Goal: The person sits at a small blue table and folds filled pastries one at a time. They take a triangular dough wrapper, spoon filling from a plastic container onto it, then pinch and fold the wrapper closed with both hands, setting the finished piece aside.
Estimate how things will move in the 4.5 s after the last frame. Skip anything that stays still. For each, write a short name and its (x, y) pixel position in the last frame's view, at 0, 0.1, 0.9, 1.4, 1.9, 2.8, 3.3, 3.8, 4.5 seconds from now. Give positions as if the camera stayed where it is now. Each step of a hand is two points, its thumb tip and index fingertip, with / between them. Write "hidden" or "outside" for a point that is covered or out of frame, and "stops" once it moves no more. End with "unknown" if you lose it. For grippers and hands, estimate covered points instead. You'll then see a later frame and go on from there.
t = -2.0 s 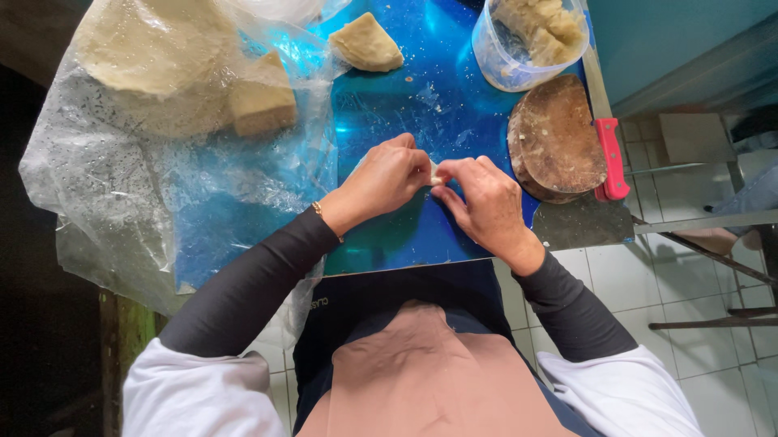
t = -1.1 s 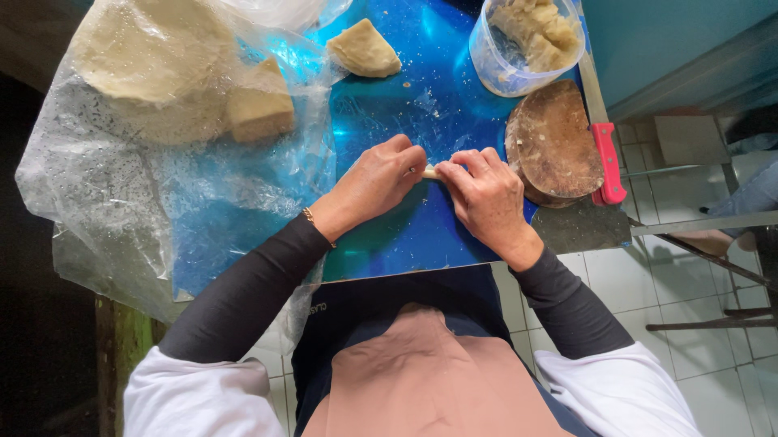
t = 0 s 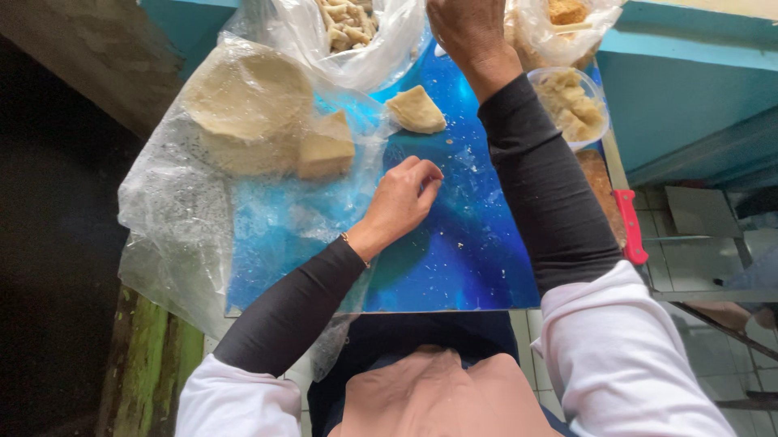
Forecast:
thin pale dough wrapper: hidden hidden (414, 104) (473, 87) (462, 215) stops
left hand: (437, 180)/(438, 177) (434, 179)/(435, 175) (423, 181)/(426, 170) (415, 158)/(413, 122) (425, 237)/(437, 226) (423, 237)/(432, 230) stops

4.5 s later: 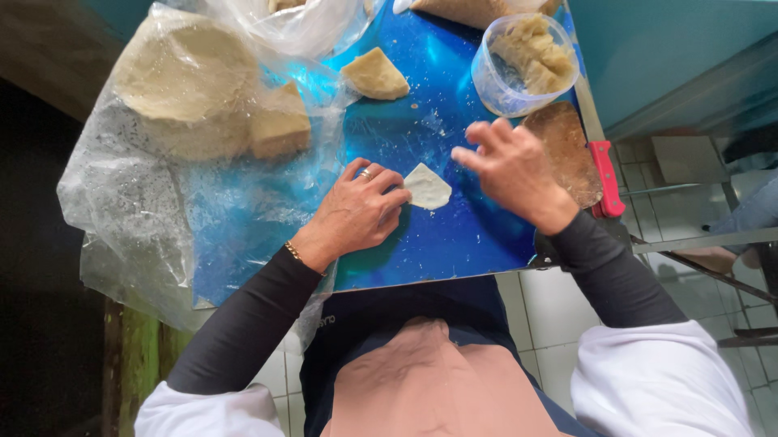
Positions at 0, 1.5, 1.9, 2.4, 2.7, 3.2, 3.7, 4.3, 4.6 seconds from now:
right hand: (483, 155)/(454, 151) outside outside outside outside outside outside outside outside

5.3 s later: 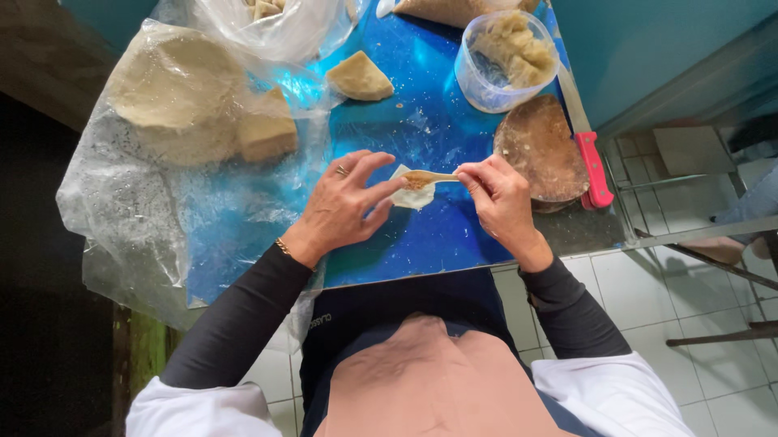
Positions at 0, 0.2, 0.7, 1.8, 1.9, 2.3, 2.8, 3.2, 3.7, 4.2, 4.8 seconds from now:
small cream plastic spoon: (433, 177) (429, 179) (428, 181) (431, 179) (434, 177) (522, 51) hidden hidden hidden hidden hidden
left hand: (387, 201)/(404, 180) (391, 214)/(412, 182) (391, 215)/(412, 189) (397, 216)/(419, 190) (394, 213)/(411, 189) (393, 196)/(396, 190) (381, 202)/(372, 192) (382, 195)/(378, 191) (385, 196)/(379, 189) (398, 204)/(396, 191) (400, 190)/(398, 185)
right hand: (461, 173)/(459, 169) (458, 177)/(456, 171) (459, 181)/(455, 171) (463, 176)/(460, 168) (468, 173)/(465, 166) (563, 54)/(554, 60) (484, 54)/(481, 54) (431, 192)/(436, 186) (428, 195)/(426, 185) (419, 209)/(419, 192) (407, 189)/(412, 180)

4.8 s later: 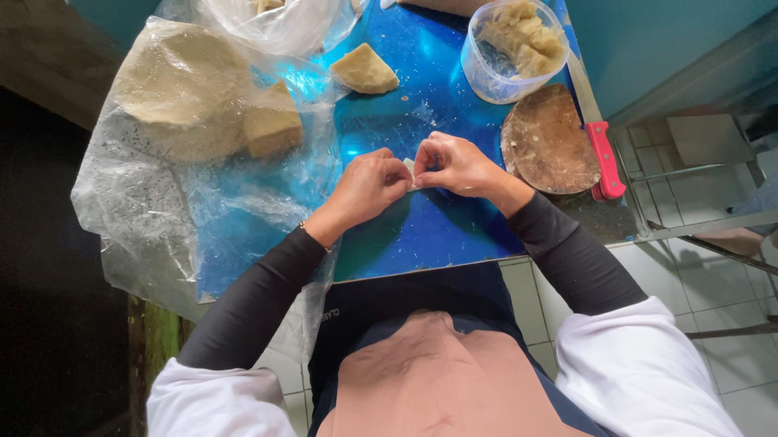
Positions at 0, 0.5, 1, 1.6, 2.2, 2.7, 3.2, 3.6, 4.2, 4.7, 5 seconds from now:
thin pale dough wrapper: (411, 176) (410, 171) (410, 169) (405, 164) (404, 152) hidden hidden hidden hidden hidden hidden
left hand: (408, 183)/(405, 179) (403, 183)/(401, 177) (402, 168)/(398, 163) (405, 174)/(399, 168) (392, 155)/(396, 140) (392, 150)/(394, 139) (383, 147)/(389, 141) (387, 149)/(393, 145) (357, 119)/(357, 99) (358, 112)/(362, 84) (359, 113)/(363, 85)
right hand: (415, 182)/(420, 174) (417, 186)/(416, 181) (416, 183)/(418, 175) (416, 171)/(419, 165) (413, 165)/(405, 139) unknown

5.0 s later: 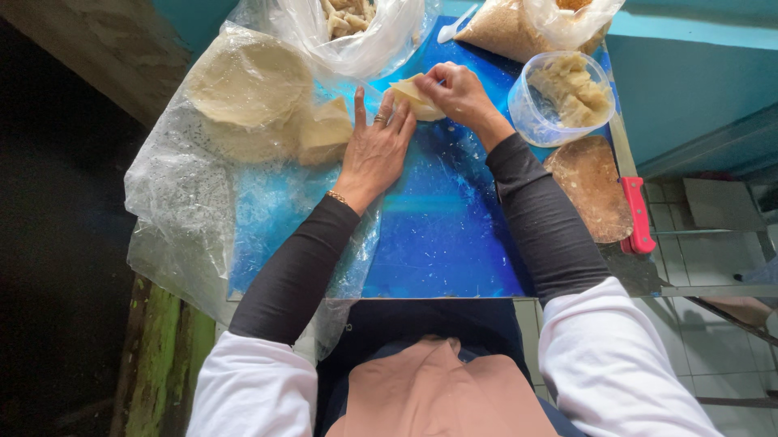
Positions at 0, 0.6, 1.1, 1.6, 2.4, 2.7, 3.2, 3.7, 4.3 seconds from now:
triangular dough wrapper: (416, 92) (492, 77) (443, 223) (455, 230) stops
left hand: (400, 135)/(408, 109) (397, 136)/(406, 115) (418, 200)/(428, 196) (421, 249)/(424, 244) stops
right hand: (416, 90)/(427, 89) (494, 70)/(497, 65) (448, 241)/(452, 230) (570, 163)/(556, 148) (561, 86)/(547, 76) (528, 67)/(532, 74) (515, 107)/(511, 106) (475, 234)/(454, 204) (484, 228)/(456, 206)

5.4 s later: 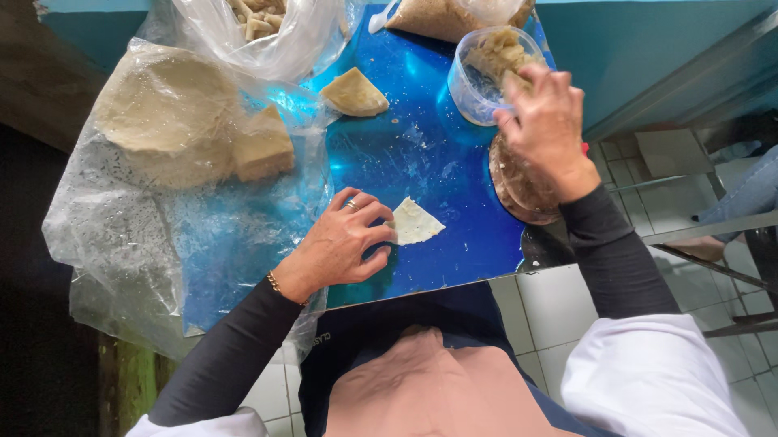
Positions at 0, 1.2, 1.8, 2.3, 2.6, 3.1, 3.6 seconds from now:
small cream plastic spoon: hidden hidden hidden hidden outside (447, 182) (422, 219)
left hand: (384, 253)/(387, 242) (382, 257)/(384, 248) (384, 256)/(383, 246) (384, 256)/(384, 247) (383, 252)/(383, 244) (372, 231)/(380, 220) (378, 240)/(382, 229)
right hand: (498, 118)/(506, 83) outside unknown

